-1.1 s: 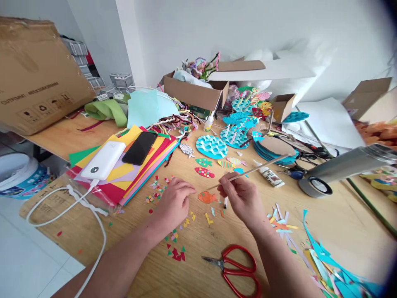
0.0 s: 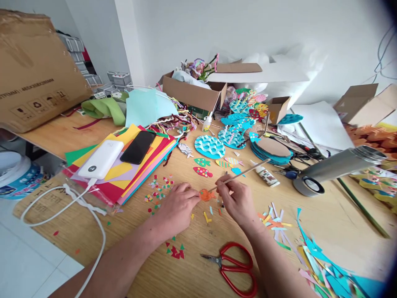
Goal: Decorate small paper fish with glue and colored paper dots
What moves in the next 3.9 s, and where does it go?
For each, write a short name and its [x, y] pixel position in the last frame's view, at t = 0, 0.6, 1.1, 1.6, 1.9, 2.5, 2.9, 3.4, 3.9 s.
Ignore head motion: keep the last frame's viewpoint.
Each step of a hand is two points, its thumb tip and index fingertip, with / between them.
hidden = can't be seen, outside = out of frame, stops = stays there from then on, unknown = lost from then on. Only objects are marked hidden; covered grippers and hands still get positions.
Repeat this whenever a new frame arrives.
thin wooden stick: [237, 175] [242, 182] [216, 199] [220, 200] [242, 188] [233, 184] stops
left hand: [190, 205]/[204, 201] [189, 204]/[204, 200] [186, 198]/[199, 197] [183, 198]/[200, 196] [186, 200]/[203, 199] [190, 204]/[203, 199] stops
right hand: [218, 183]/[216, 190] [217, 187]/[215, 194] [198, 206]/[195, 214] [201, 205]/[199, 214] [217, 193]/[213, 200] [213, 190]/[210, 195] stops

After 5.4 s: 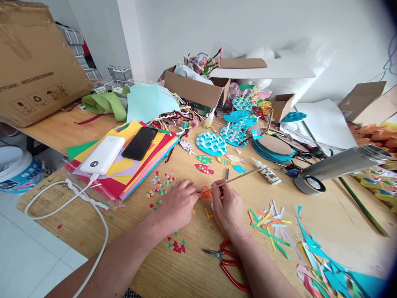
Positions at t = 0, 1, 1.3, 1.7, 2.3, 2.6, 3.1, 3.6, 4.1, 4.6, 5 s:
thin wooden stick: [234, 180] [235, 180] [235, 180] [245, 181] [220, 197] [209, 211] [200, 220] [239, 181] [237, 180] stops
left hand: [191, 201]/[205, 196] [195, 198]/[205, 197] [194, 199]/[205, 196] [193, 197]/[205, 195] [187, 192]/[204, 190] [180, 187]/[198, 179] [180, 187]/[199, 180] [189, 194]/[206, 195] [191, 197]/[206, 197] stops
right hand: [215, 185]/[212, 191] [217, 185]/[213, 189] [217, 185]/[213, 189] [220, 185]/[216, 191] [200, 211]/[199, 217] [195, 231]/[192, 237] [196, 238]/[192, 247] [215, 186]/[213, 193] stops

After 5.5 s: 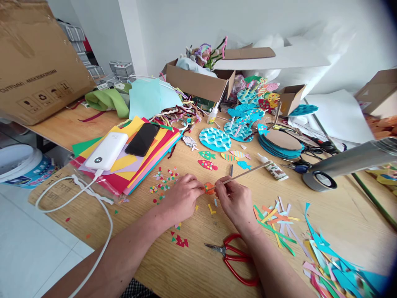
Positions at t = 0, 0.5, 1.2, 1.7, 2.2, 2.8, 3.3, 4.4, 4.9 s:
thin wooden stick: [239, 176] [240, 177] [239, 176] [239, 176] [245, 181] [217, 207] [207, 223] [246, 182] [246, 181]
left hand: [193, 194]/[209, 193] [194, 194]/[209, 193] [197, 195]/[210, 193] [196, 196]/[210, 193] [196, 196]/[207, 194] [186, 181]/[198, 178] [182, 176]/[191, 174] [194, 193]/[209, 194] [195, 194]/[209, 194]
right hand: [218, 182]/[216, 191] [217, 182]/[216, 191] [217, 182]/[216, 191] [218, 180]/[217, 189] [215, 199]/[212, 208] [193, 223]/[186, 226] [189, 242]/[178, 245] [223, 189]/[218, 195] [221, 189]/[219, 196]

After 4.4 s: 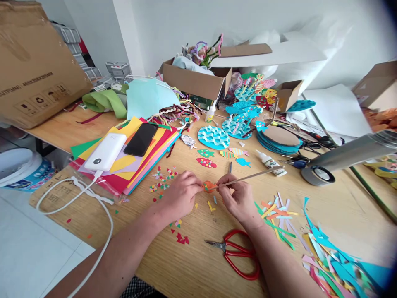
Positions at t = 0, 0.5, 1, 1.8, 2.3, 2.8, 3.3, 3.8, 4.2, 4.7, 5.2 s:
thin wooden stick: [244, 178] [244, 178] [244, 177] [243, 177] [244, 178] [244, 177] [242, 176] [239, 177] [238, 177] stops

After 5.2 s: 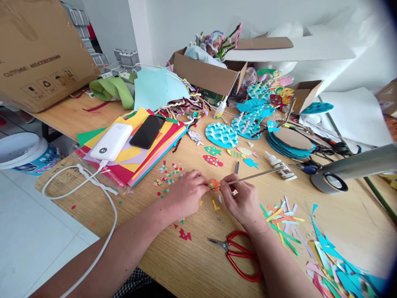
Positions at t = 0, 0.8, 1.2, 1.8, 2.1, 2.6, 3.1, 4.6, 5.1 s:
thin wooden stick: [246, 178] [246, 178] [247, 178] [230, 184] [228, 186] [257, 176] [254, 175] [250, 175] [250, 175]
right hand: [222, 182]/[221, 190] [221, 182]/[221, 189] [223, 182]/[223, 189] [211, 198]/[214, 206] [209, 202]/[211, 208] [227, 178]/[225, 185] [227, 179]/[225, 186] [224, 179]/[223, 188] [225, 179]/[223, 188]

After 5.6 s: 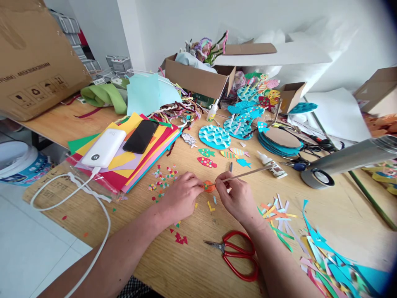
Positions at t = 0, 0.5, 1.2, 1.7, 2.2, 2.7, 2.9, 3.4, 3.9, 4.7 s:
left hand: [195, 192]/[208, 191] [195, 193]/[207, 190] [195, 193]/[207, 191] [195, 193]/[208, 191] [194, 193]/[209, 191] [194, 193]/[208, 191] [194, 193]/[208, 191] [199, 186]/[206, 184] [205, 181]/[204, 175] [204, 183]/[207, 174]

